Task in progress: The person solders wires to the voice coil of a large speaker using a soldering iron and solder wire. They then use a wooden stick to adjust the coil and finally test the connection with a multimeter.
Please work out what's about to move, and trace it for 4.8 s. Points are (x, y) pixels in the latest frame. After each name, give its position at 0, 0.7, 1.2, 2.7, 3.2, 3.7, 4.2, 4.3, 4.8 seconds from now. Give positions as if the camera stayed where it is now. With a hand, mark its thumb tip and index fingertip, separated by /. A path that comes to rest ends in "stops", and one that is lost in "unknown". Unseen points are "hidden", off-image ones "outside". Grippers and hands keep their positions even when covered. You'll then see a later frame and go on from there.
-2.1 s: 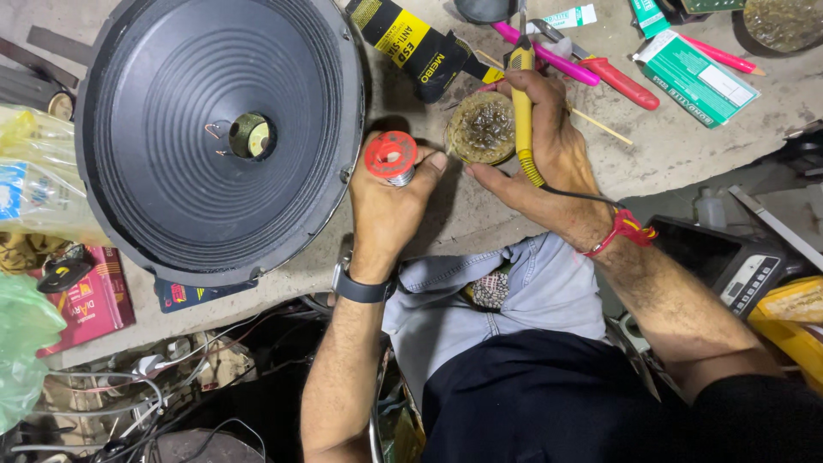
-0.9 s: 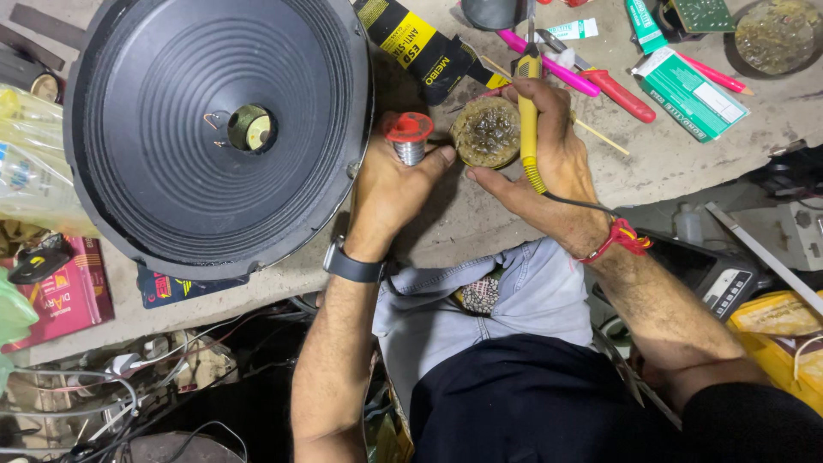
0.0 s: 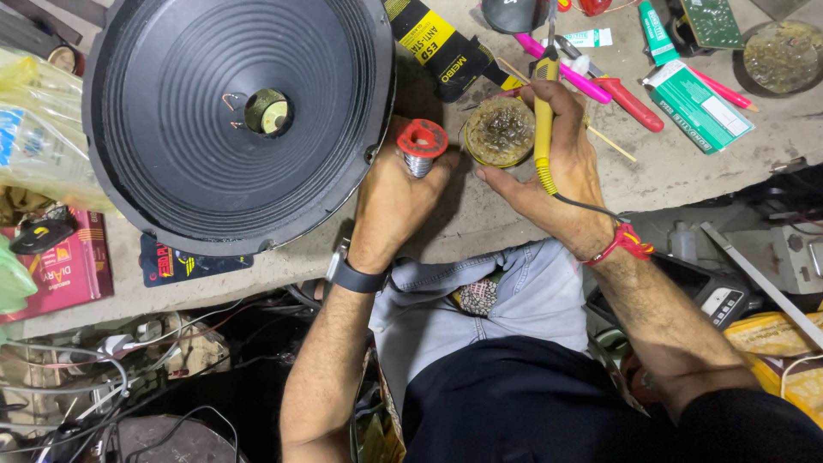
large black speaker: (240, 111) (240, 111) (240, 111) (275, 99) (294, 90) stops
red spool of solder wire: (420, 147) (416, 157) (406, 145) (106, 115) (182, 100) (184, 99) (196, 95) stops
yellow soldering iron: (544, 98) (550, 121) (614, 116) hidden outside outside stops
round yellow tin of flux: (499, 131) (490, 144) (524, 154) (519, 132) stops
left hand: (453, 163)/(435, 155) (440, 170)/(438, 137) (438, 165)/(432, 159) (161, 125)/(94, 92) (206, 125)/(138, 60) (195, 124)/(125, 63) (203, 121)/(136, 63) (205, 120)/(137, 62) (209, 119)/(132, 58)
right hand: (485, 173)/(541, 83) (483, 179)/(544, 136) (512, 197)/(615, 125) outside outside outside outside outside outside

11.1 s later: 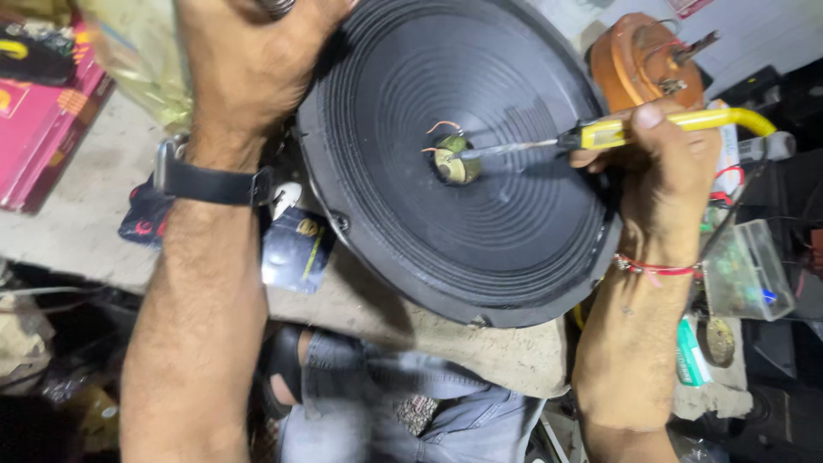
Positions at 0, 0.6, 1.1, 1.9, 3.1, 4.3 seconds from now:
red spool of solder wire: (274, 6) outside outside outside outside outside

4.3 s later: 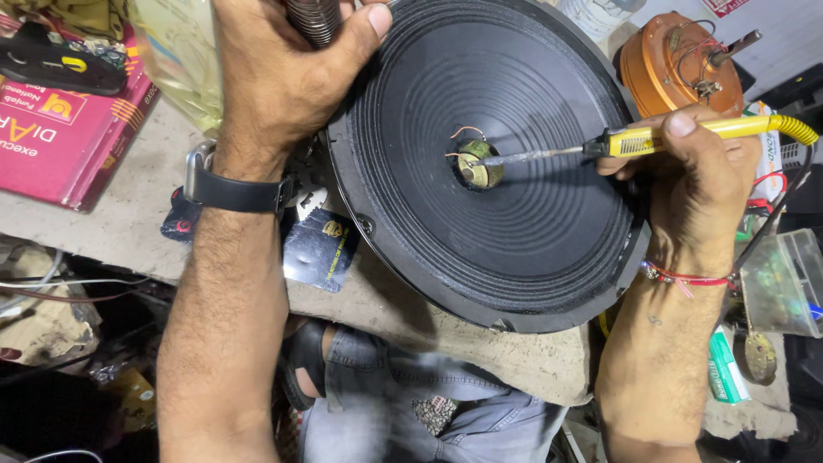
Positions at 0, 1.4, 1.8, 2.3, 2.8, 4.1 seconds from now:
red spool of solder wire: (312, 18) (476, 137) (478, 141) (487, 117) (489, 95) (493, 99)
yellow soldering iron: (635, 141) (616, 144) (617, 144) (638, 132) stops
left hand: (374, 9)/(353, 14) (443, 146)/(493, 87) (435, 146)/(502, 71) (448, 129)/(513, 44) (456, 115)/(506, 34) (453, 115)/(477, 66)
right hand: (681, 128)/(646, 150) (655, 133)/(624, 144) (659, 133)/(627, 145) (682, 122)/(648, 144) (681, 119)/(654, 135) (682, 121)/(658, 144)

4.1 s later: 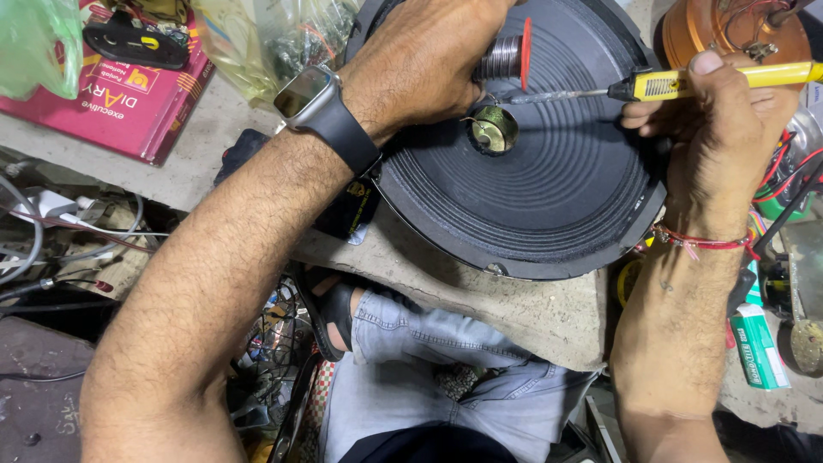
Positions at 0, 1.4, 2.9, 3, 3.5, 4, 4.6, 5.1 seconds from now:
red spool of solder wire: (507, 57) (511, 57) (498, 18) stops
left hand: (468, 76)/(489, 23) (477, 82)/(491, 27) (480, 45)/(470, 21) (480, 45)/(469, 23) (483, 43)/(467, 29) (489, 40)/(476, 17) (484, 41)/(465, 31) (485, 36)/(492, 10)

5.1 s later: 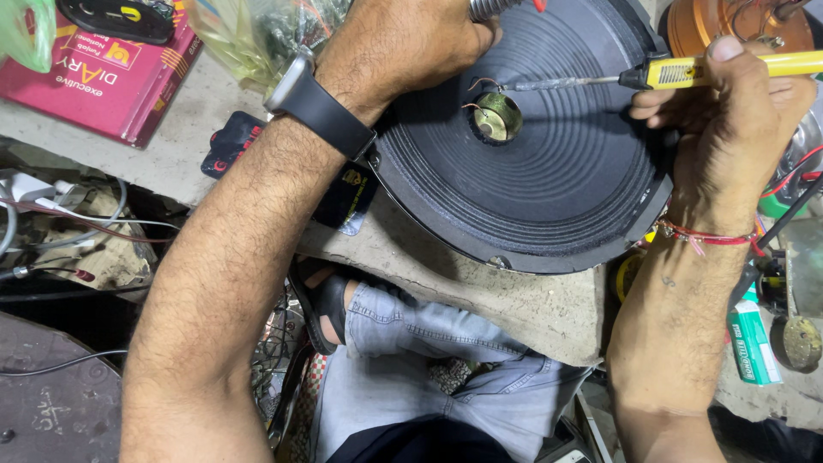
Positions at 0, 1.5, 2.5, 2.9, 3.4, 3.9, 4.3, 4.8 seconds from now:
red spool of solder wire: (502, 5) (492, 10) (489, 8) (492, 8) (489, 9) (489, 10) (500, 15) (504, 74)
yellow soldering iron: (675, 73) (677, 73) (678, 70) (678, 71) (679, 69) (681, 69) (679, 69) (660, 81)
left hand: (491, 21)/outside (487, 20)/(470, 20) (486, 17)/(468, 18) (485, 26)/(466, 24) (484, 24)/(463, 27) (484, 24)/(461, 26) (479, 33)/(508, 7) (458, 90)/(481, 33)

